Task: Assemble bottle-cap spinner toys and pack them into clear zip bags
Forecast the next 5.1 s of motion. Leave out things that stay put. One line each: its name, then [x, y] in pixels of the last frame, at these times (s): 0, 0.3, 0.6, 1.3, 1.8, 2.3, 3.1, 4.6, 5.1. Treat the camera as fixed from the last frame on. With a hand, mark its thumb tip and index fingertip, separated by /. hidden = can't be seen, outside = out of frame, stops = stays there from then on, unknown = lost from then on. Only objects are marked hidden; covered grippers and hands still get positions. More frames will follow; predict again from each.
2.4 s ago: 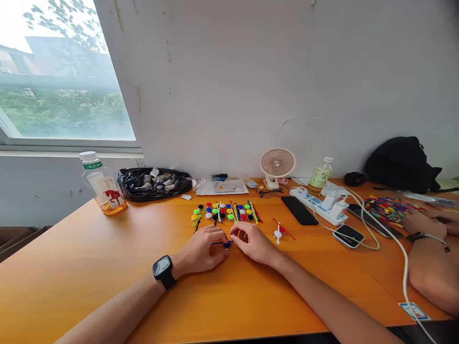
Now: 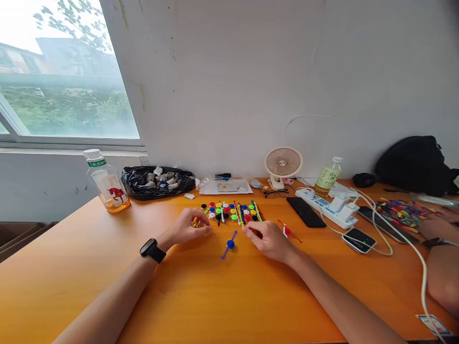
blue spinner: [230, 245] [230, 245] [230, 245] [230, 245] [230, 245] [230, 245] [230, 245] [269, 249] [273, 242]
green arrow stick: [203, 217] [203, 217] [203, 217] [203, 216] [203, 216] [193, 211] [194, 201] [197, 207] [199, 207]
left hand: [211, 228]/[208, 230] [198, 217]/[201, 213] [196, 214]/[197, 215] [203, 218]/[206, 219] [202, 213]/[203, 215] [195, 202]/[193, 210] [199, 201]/[195, 208] [204, 206]/[196, 217] [202, 204]/[198, 213]
right hand: [244, 228]/[253, 241] [244, 229]/[255, 241] [244, 229]/[255, 241] [244, 229]/[254, 240] [243, 229]/[256, 240] [244, 229]/[257, 241] [244, 230]/[257, 242] [221, 273]/[214, 261] [246, 231]/[242, 229]

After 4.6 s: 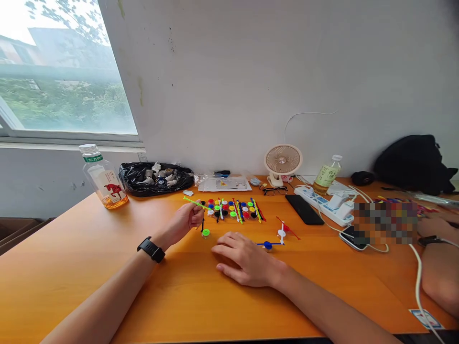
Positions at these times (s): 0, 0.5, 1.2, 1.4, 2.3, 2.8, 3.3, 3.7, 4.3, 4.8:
blue spinner: [268, 246] [272, 239] [277, 231] stops
green round cap: [206, 232] [206, 232] [206, 232] [206, 232] [206, 232] [206, 232] [233, 237] stops
green arrow stick: [196, 204] [198, 204] [197, 203] [200, 205] [226, 223] [228, 227] [232, 234] stops
left hand: [203, 203]/[195, 214] [201, 201]/[197, 209] [201, 201]/[197, 210] [206, 204]/[203, 212] [224, 220]/[221, 227] [226, 235]/[229, 228] [231, 238]/[236, 235] [230, 240]/[237, 242] [234, 248]/[236, 244] [198, 204]/[203, 200]
right hand: [219, 269]/[212, 257] [244, 227]/[241, 226] [210, 263]/[202, 241] [221, 256]/[218, 252] [233, 229]/[229, 226] [237, 227]/[237, 229] [239, 232]/[239, 232] [240, 234]/[237, 233] [239, 229]/[240, 230] [249, 209]/[248, 222]

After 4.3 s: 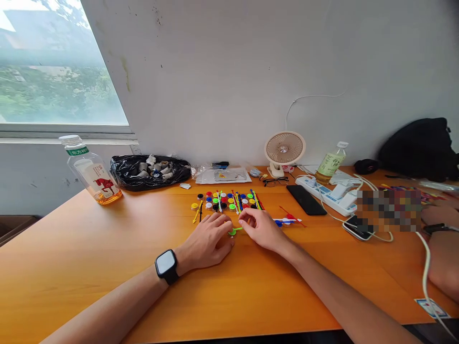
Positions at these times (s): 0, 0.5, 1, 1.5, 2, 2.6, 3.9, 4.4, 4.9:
yellow arrow stick: [197, 212] [197, 212] [197, 212] [197, 212] [196, 207] [192, 208] [191, 195] [192, 195] [202, 210]
left hand: [233, 241]/[235, 237] [194, 197]/[199, 193] [196, 204]/[198, 202] [193, 203]/[195, 208] [197, 206]/[193, 213] [198, 210]/[196, 212] [197, 202]/[201, 197] [201, 211]/[199, 202] [205, 210]/[212, 213]
right hand: [239, 221]/[239, 223] [249, 202]/[248, 214] [241, 210]/[243, 223] [242, 209]/[242, 224] [243, 210]/[242, 224] [242, 211]/[241, 225] [241, 213]/[241, 228] [240, 216]/[241, 229] [234, 235]/[225, 227]

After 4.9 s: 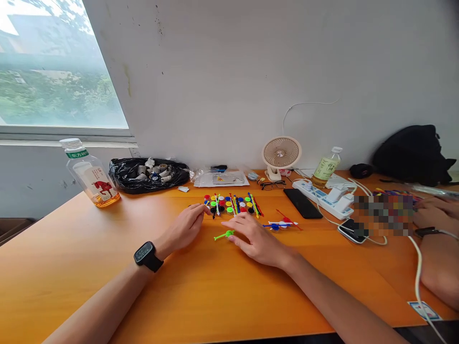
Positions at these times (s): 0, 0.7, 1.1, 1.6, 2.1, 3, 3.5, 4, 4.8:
green round cap: [229, 234] [261, 225] [261, 225] [261, 225] [261, 225] [261, 225] [261, 225] [261, 225] hidden
green arrow stick: [227, 234] [260, 224] stops
yellow arrow stick: [201, 213] [220, 242] [215, 252] [226, 249] [228, 248] [224, 226] [220, 230] [220, 229] [229, 230]
left hand: [204, 213]/[210, 216] [215, 249]/[222, 237] [213, 231]/[215, 234] [213, 230]/[203, 233] [227, 234]/[224, 234] unknown
right hand: [231, 238]/[223, 230] [273, 222]/[268, 223] [229, 249]/[215, 237] [228, 245]/[226, 251] [234, 241]/[233, 248] [230, 232]/[218, 227] [229, 234]/[224, 240] [230, 229]/[226, 232] [231, 227]/[231, 226]

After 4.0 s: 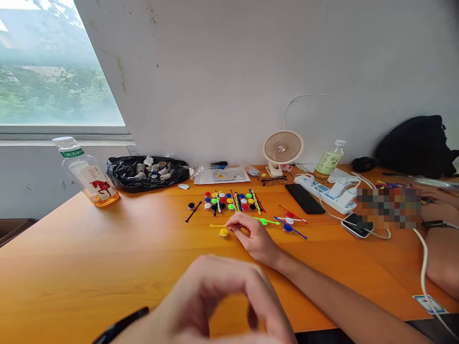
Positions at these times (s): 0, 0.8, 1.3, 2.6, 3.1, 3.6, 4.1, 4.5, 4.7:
yellow round cap: [224, 232] [231, 231] [233, 232] [233, 240] [233, 240] [233, 240] [233, 241] [254, 227] [265, 226]
yellow arrow stick: [222, 226] [232, 227] [233, 229] [233, 239] [233, 239] [233, 239] [234, 240] [250, 224] [254, 224]
black arrow stick: [193, 212] [193, 212] [193, 212] [196, 207] [193, 204] [196, 212] [198, 221] [201, 227] [217, 234]
right hand: [232, 226]/[228, 229] [233, 224]/[233, 223] [237, 228]/[234, 225] [249, 205]/[251, 220] [246, 210]/[250, 222] [241, 220]/[245, 224] [235, 246]/[232, 242] [253, 228]/[252, 231] [265, 227]/[264, 228]

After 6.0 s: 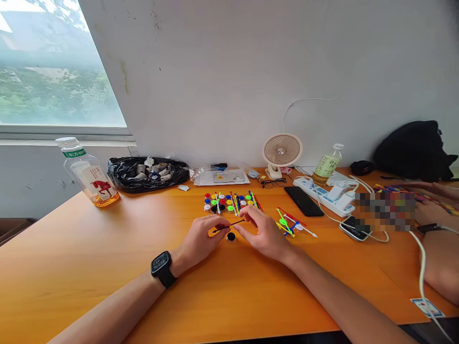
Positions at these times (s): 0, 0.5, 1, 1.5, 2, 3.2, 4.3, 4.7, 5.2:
blue spinner: [290, 226] [290, 226] [290, 226] [290, 226] [290, 226] [290, 226] [292, 240] [288, 283] [241, 284]
green round cap: [283, 223] [283, 223] [283, 223] [283, 223] [283, 223] [283, 223] [284, 223] [277, 261] [229, 272]
green arrow stick: [285, 225] [285, 225] [285, 225] [285, 225] [285, 225] [285, 225] [282, 220] [275, 257] [230, 270]
yellow round cap: [278, 226] [278, 226] [278, 226] [278, 226] [278, 226] hidden [280, 232] [274, 278] [221, 291]
yellow arrow stick: [281, 227] [281, 227] [281, 227] [281, 227] [281, 227] hidden [278, 230] [272, 281] [218, 297]
white spinner: [300, 226] [300, 226] [300, 226] [300, 226] [300, 226] [300, 226] [311, 249] [316, 259] [311, 260]
left hand: [228, 229]/[231, 229] [232, 240]/[236, 236] [232, 238]/[234, 237] [232, 239]/[231, 242] [232, 238]/[234, 238] [216, 216]/[222, 216] [215, 213]/[221, 214] [217, 214]/[224, 216] [216, 213]/[225, 213]
right hand: [236, 227]/[238, 222] [234, 230]/[235, 231] [235, 229]/[237, 230] [235, 229]/[236, 230] [235, 228]/[237, 230] [245, 209]/[244, 223] [285, 238]/[276, 228] [285, 277]/[269, 270] [234, 285]/[225, 283]

